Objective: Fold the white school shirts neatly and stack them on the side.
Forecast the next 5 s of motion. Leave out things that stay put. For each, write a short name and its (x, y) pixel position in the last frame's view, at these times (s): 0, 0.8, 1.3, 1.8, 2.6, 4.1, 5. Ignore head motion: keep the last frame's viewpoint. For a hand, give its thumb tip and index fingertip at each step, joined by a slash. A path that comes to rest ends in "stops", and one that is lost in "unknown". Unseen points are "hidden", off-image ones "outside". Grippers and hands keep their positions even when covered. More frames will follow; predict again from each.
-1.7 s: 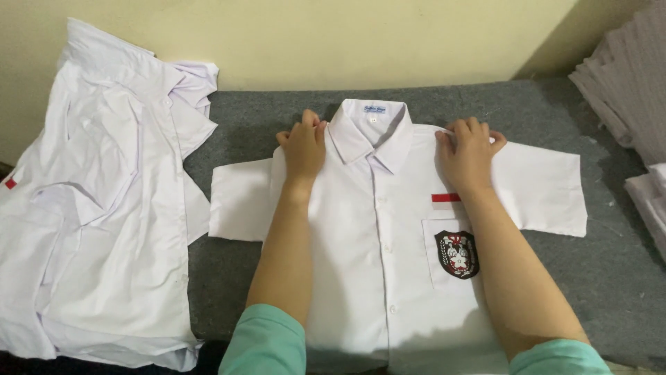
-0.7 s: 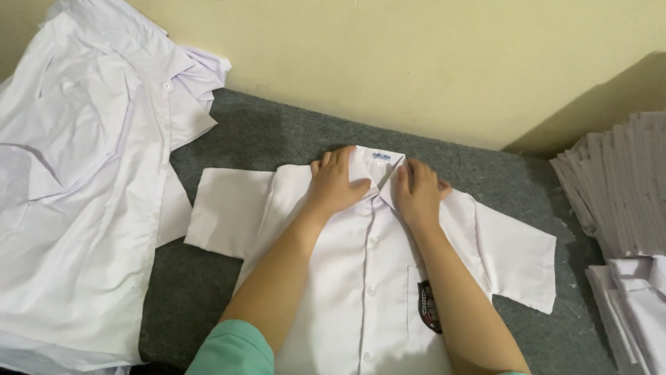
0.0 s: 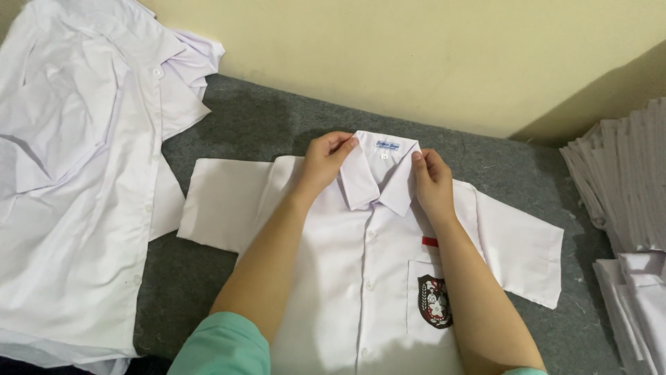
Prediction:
white short-sleeved school shirt with pocket badge: (369, 260) (367, 257) (369, 256) (365, 256) (356, 264) (344, 268) (340, 277)
left hand: (357, 141)/(357, 135) (359, 153)/(352, 149) (359, 159)/(352, 147) (351, 151)/(347, 142) (363, 185)/(348, 156) (194, 179)/(190, 171) (164, 205)/(144, 186)
right hand: (419, 153)/(410, 158) (411, 152)/(408, 159) (404, 159)/(408, 164) (404, 155)/(411, 162) (369, 179)/(382, 165) (501, 232)/(519, 225) (523, 271)/(546, 264)

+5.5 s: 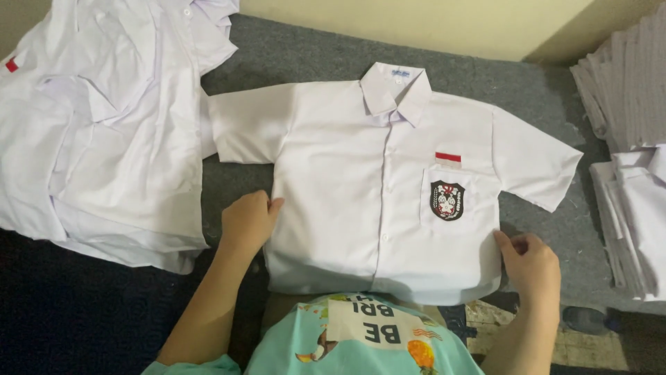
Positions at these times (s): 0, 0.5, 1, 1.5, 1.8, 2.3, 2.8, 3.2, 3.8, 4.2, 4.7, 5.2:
left hand: (281, 200)/(266, 217) (281, 214)/(272, 191) (354, 205)/(352, 178) (339, 198)/(326, 168) (380, 198)/(384, 166) (330, 117)/(307, 92) (382, 144)/(381, 120) (297, 90)/(294, 77) (263, 87)/(263, 86) (373, 127)/(357, 94) (369, 125)/(358, 101) (256, 116)/(245, 95)
right hand: (499, 233)/(509, 247) (498, 248)/(502, 257) (474, 212)/(492, 195) (436, 222)/(450, 198) (429, 221)/(447, 196) (429, 223)/(445, 198) (404, 138)/(419, 118) (493, 117)/(506, 107) (540, 136)/(550, 131) (413, 128)/(422, 103) (417, 123)/(424, 108) (529, 156)/(548, 144)

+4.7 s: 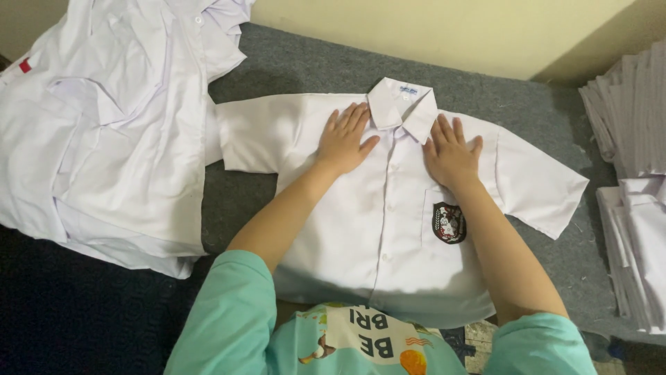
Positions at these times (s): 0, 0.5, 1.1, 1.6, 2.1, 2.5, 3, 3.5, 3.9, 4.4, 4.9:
white short-sleeved school shirt with pocket badge: (389, 203) (389, 203) (389, 203) (389, 203) (388, 197) (388, 198) (367, 197) (383, 147) (389, 150) (370, 227) (368, 230)
left hand: (379, 138)/(369, 113) (267, 125)/(257, 103) (321, 190)/(312, 159) (265, 226)/(264, 197) (359, 116)/(353, 92) (418, 105)/(398, 81) (311, 43)/(295, 43) (255, 94)/(224, 90) (236, 172)/(226, 182) (140, 344)/(121, 359) (220, 149)/(215, 156)
right hand: (428, 138)/(434, 122) (540, 176)/(560, 164) (494, 219)/(531, 199) (478, 256)/(509, 240) (483, 264)/(496, 283) (497, 271)/(502, 286) (509, 233)/(504, 238) (447, 185)/(453, 170) (465, 278)/(459, 262) (555, 325)/(546, 311) (554, 219)/(565, 219)

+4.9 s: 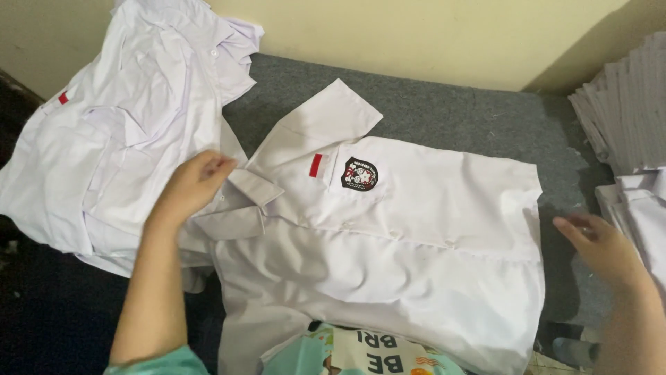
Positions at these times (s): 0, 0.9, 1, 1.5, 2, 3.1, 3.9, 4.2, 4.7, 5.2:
white short-sleeved school shirt with pocket badge: (375, 237) (380, 170) stops
left hand: (234, 163)/(229, 171) (305, 52)/(273, 11) (331, 107)/(314, 73) (264, 197)/(246, 178) (241, 189)/(236, 185) (240, 188)/(229, 176) (302, 203)/(296, 189) (300, 201)/(292, 187) (318, 206)/(304, 185) (285, 216)/(267, 191)
right hand: (558, 222)/(569, 223) (520, 102)/(565, 81) (479, 137)/(509, 113) (505, 215)/(526, 206) (417, 196)/(428, 176) (522, 211)/(544, 202) (484, 199)/(500, 182) (481, 202)/(489, 181) (450, 212)/(469, 193) (470, 231)/(500, 207)

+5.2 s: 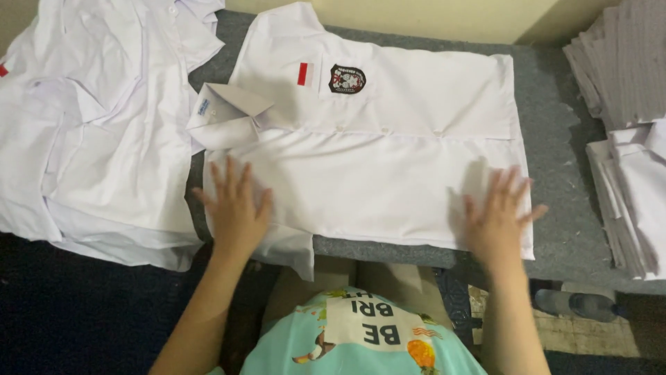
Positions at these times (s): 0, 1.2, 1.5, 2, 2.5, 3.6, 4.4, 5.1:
white short-sleeved school shirt with pocket badge: (364, 138) (356, 142) (357, 144) (358, 122) (359, 144) (364, 137) (363, 155) (362, 144)
left hand: (271, 191)/(249, 165) (199, 207)/(199, 224) (204, 220)/(192, 210) (188, 109)/(194, 89) (204, 221)/(199, 193) (316, 176)/(306, 144) (261, 20)/(244, 48) (249, 9)/(251, 26)
right hand: (468, 197)/(499, 171) (528, 244)/(537, 249) (523, 254)/(529, 266) (595, 136)/(596, 128) (515, 245)/(514, 227) (417, 176)/(430, 160) (499, 56)/(522, 84) (511, 55)/(510, 67)

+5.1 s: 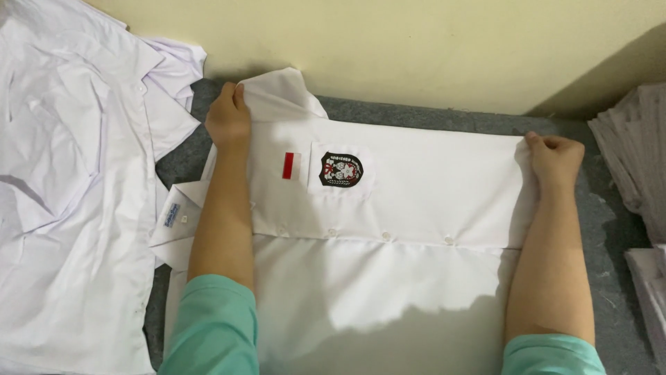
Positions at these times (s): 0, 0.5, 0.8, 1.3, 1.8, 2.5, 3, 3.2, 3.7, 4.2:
left hand: (237, 86)/(239, 101) (297, 94)/(270, 75) (363, 154)/(346, 134) (277, 147)/(259, 129) (317, 191)/(307, 162) (269, 273)/(269, 236) (187, 323)/(174, 297) (195, 324)/(180, 325) (185, 310)/(186, 317) (174, 320)/(159, 314)
right hand: (530, 134)/(529, 146) (526, 110)/(551, 107) (377, 166)/(383, 141) (494, 159)/(513, 144) (516, 198)/(525, 176) (524, 267)/(536, 234) (582, 343)/(584, 337) (547, 354)/(575, 360) (573, 351)/(578, 359) (581, 364)/(590, 347)

